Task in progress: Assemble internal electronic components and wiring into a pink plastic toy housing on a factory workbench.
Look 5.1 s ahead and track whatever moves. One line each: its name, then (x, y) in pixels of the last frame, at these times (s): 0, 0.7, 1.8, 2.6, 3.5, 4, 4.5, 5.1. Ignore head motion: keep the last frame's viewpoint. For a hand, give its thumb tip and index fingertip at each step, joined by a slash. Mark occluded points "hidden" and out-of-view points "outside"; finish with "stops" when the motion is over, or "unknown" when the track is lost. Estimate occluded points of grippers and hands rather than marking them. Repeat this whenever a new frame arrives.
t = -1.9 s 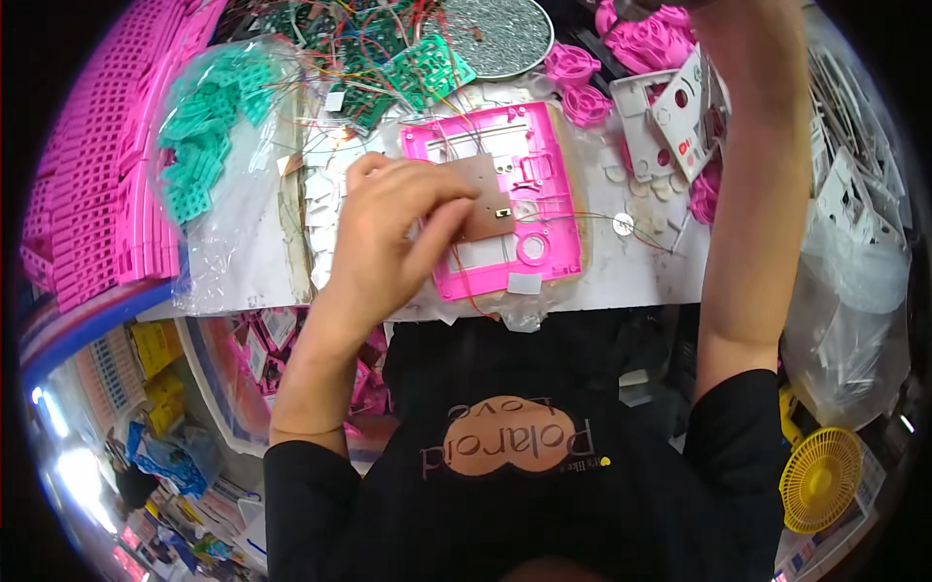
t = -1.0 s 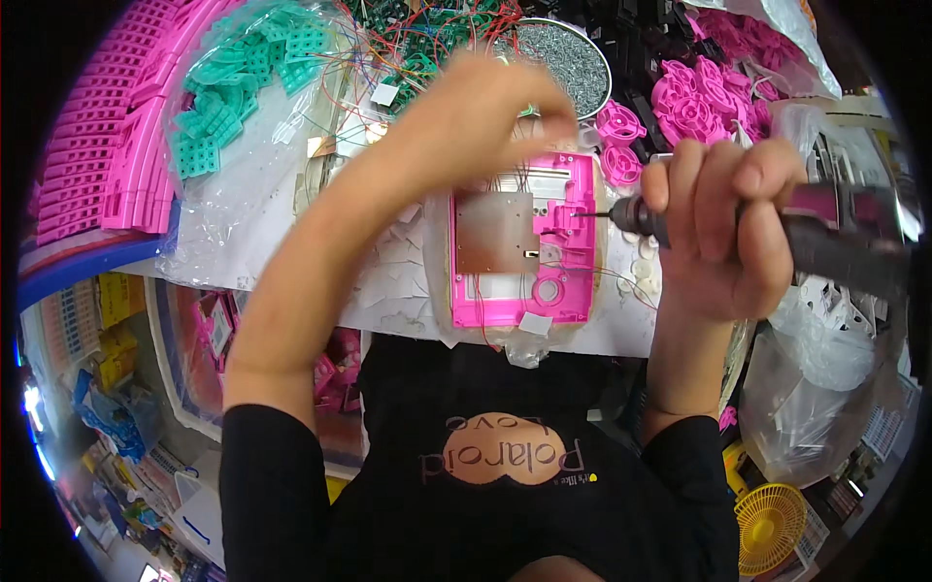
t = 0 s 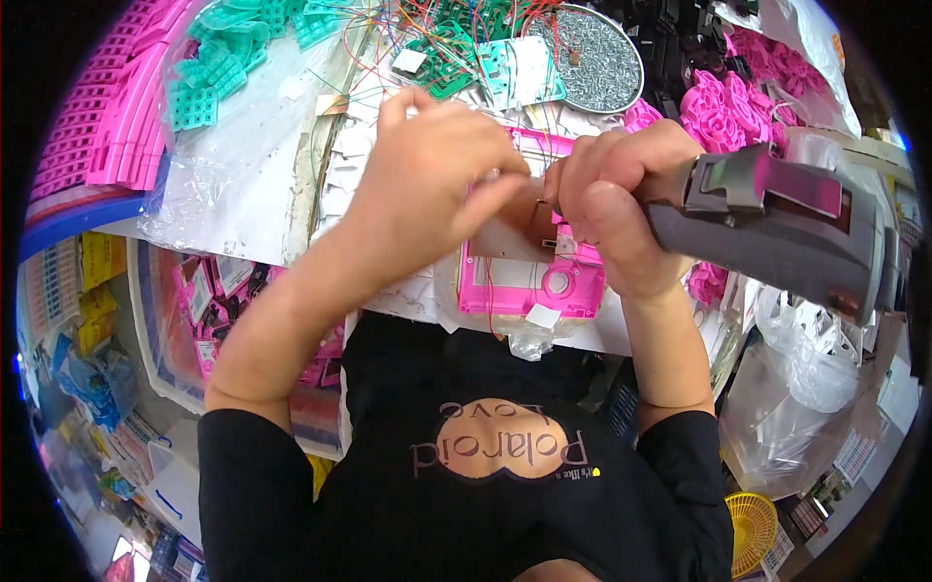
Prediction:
dark gray electric screwdriver: (757, 226) (790, 263) (685, 161) (729, 318) (827, 137) stops
small square copper plate with red wire: (543, 316) (543, 316) (543, 316) (543, 316) (544, 306) (518, 255) (540, 259) (515, 271)
left hand: (505, 185)/(507, 170) (538, 229)/(533, 210) (472, 80)/(462, 72) (496, 268)/(496, 239) (521, 308)/(526, 291) (502, 247)/(511, 234) (516, 271)/(517, 256) (508, 278)/(507, 289)
right hand: (563, 189)/(597, 177) (751, 270)/(713, 204) (490, 153)/(525, 150) (610, 310)/(601, 248) (780, 199)/(830, 166) (523, 253)/(505, 213) (545, 251)/(545, 238) (530, 287)/(525, 270)

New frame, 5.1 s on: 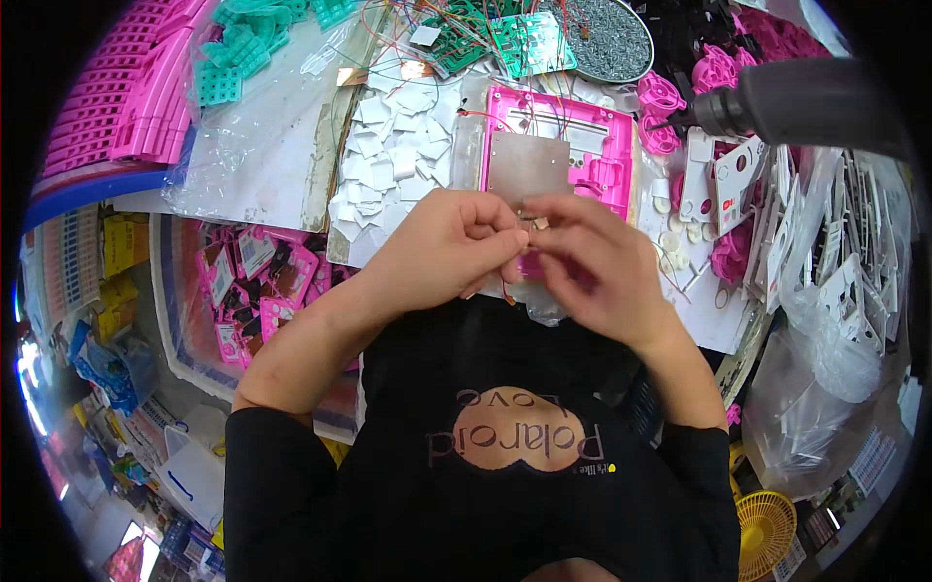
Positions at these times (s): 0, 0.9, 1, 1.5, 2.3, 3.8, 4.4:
left hand: (524, 238)/(524, 251) (512, 250)/(511, 243) (514, 247)/(514, 236) (500, 253)/(501, 238) (507, 245)/(505, 240) (433, 155)/(440, 145) (511, 221)/(511, 218)
right hand: (547, 249)/(540, 228) (537, 241)/(542, 227) (536, 243)/(542, 229) (539, 243)/(544, 231) (539, 242)/(542, 230) (542, 225)/(543, 213) (528, 243)/(533, 226)

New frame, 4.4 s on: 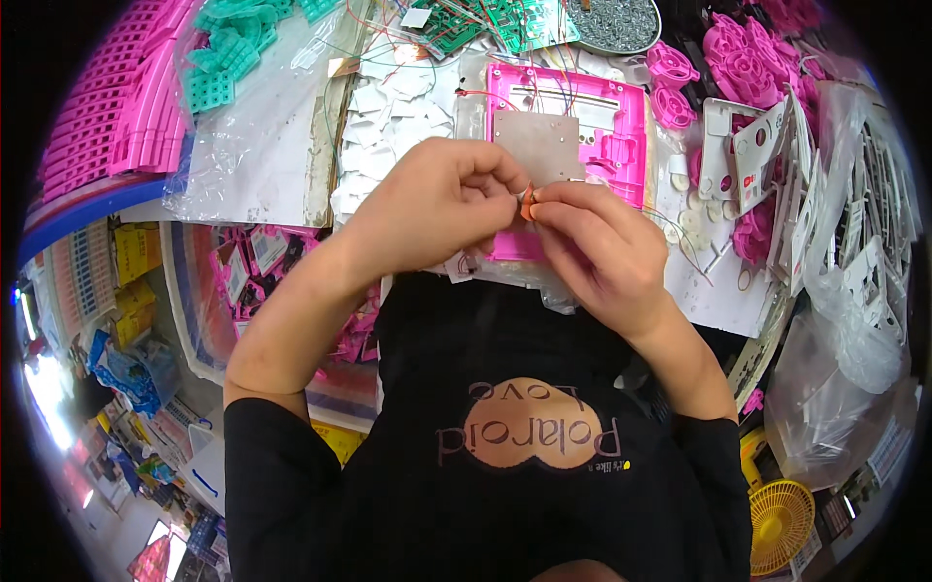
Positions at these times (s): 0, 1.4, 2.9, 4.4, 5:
left hand: (519, 204)/(519, 201) (480, 263)/(470, 233) (505, 228)/(521, 205) (558, 308)/(604, 260) (551, 242)/(571, 213)
right hand: (538, 227)/(542, 209) (557, 262)/(529, 212) (613, 224)/(612, 198) (619, 266)/(622, 254) (574, 97)/(595, 98)

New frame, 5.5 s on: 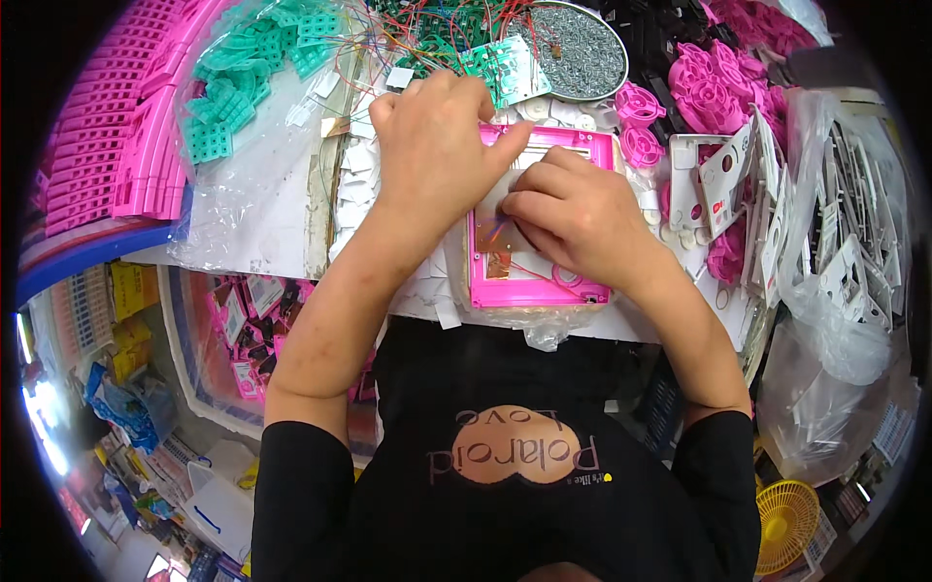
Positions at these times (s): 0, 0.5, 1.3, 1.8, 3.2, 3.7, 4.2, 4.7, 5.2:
left hand: (508, 123)/(477, 110) (492, 121)/(488, 107) (532, 159)/(530, 149) (534, 149)/(532, 139) (553, 168)/(538, 161) (558, 176)/(559, 167) (558, 166)/(560, 154) (476, 78)/(478, 63) (430, 145)/(433, 125)
right hand: (524, 220)/(514, 206) (547, 158)/(528, 131) (563, 140)/(533, 111) (581, 170)/(586, 155) (573, 185)/(578, 172) (580, 219)/(573, 194) (569, 214)/(561, 178) (578, 235)/(564, 185) (523, 160)/(538, 155)

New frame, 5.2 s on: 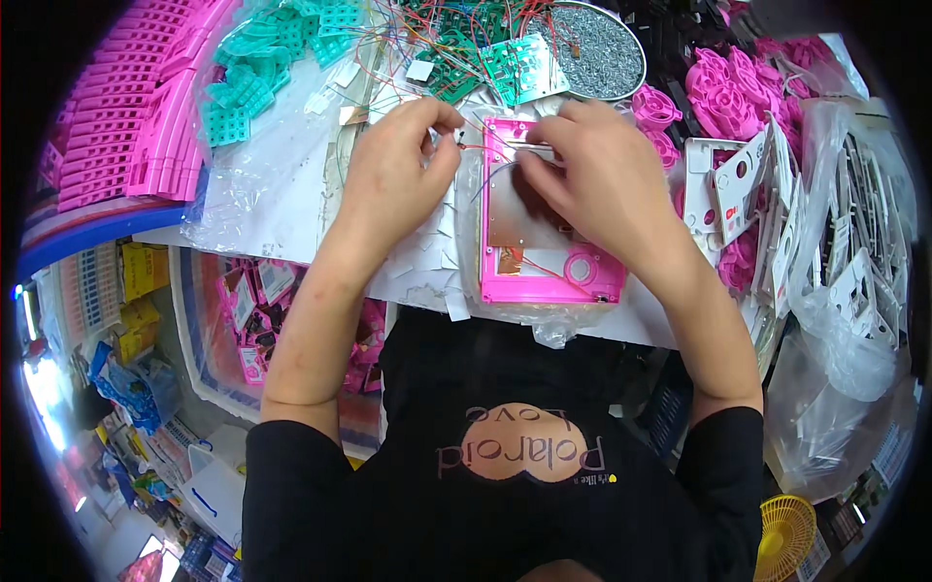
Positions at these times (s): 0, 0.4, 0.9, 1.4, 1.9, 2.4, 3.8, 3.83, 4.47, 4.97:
long black plastic component: hidden hidden hidden hidden hidden hidden (521, 208) (521, 208) (553, 189) (554, 192)
red wire with tiny black switch: (460, 144) (473, 142) (531, 151) (508, 118) (525, 131) (535, 141) (516, 128) (517, 129) hidden hidden
left hand: (448, 139)/(452, 119) (468, 155)/(471, 137) (518, 147)/(522, 137) (508, 136)/(492, 131) (520, 142)/(521, 134) (525, 153)/(524, 144) (505, 144)/(504, 135) (505, 145)/(504, 137) (524, 175)/(519, 162) (510, 220)/(531, 189)
right hand: (540, 157)/(555, 153) (538, 204)/(540, 190) (553, 147)/(538, 129) (527, 117)/(515, 112) (544, 131)/(537, 120) (558, 178)/(536, 128) (556, 224)/(531, 177) (554, 224)/(531, 172) (582, 210)/(578, 162) (586, 223)/(571, 190)

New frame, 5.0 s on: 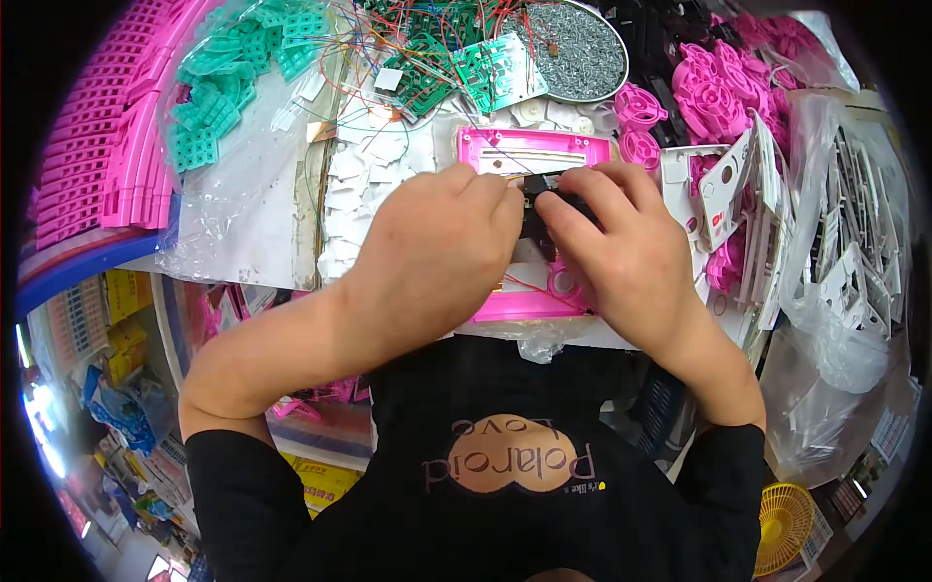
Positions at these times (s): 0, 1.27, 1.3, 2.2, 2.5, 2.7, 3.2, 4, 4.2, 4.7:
dark gray electric screwdriver: (853, 196) (853, 196) (853, 196) (853, 196) (853, 196) (853, 196) (838, 118) (850, 297) (836, 304) (847, 214)
long black plastic component: (536, 204) (522, 206) (522, 208) (534, 195) (535, 182) (541, 173) (541, 173) (541, 173) (541, 173) (539, 189)
left hand: (490, 235)/(511, 201) (505, 195)/(504, 181) (505, 197)/(504, 183) (523, 162)/(510, 148) (576, 54)/(560, 49) (578, 83)/(568, 76) (591, 50)/(568, 48) (555, 251)/(544, 244) (548, 253)/(537, 239) (514, 222)/(512, 172)
right hand: (570, 235)/(553, 203) (578, 239)/(550, 192) (580, 242)/(552, 193) (568, 222)/(553, 151) (569, 217)/(559, 134) (605, 237)/(614, 157) (804, 68)/(775, 23) (805, 360)/(821, 248) (780, 350)/(794, 246) (824, 213)/(816, 127)

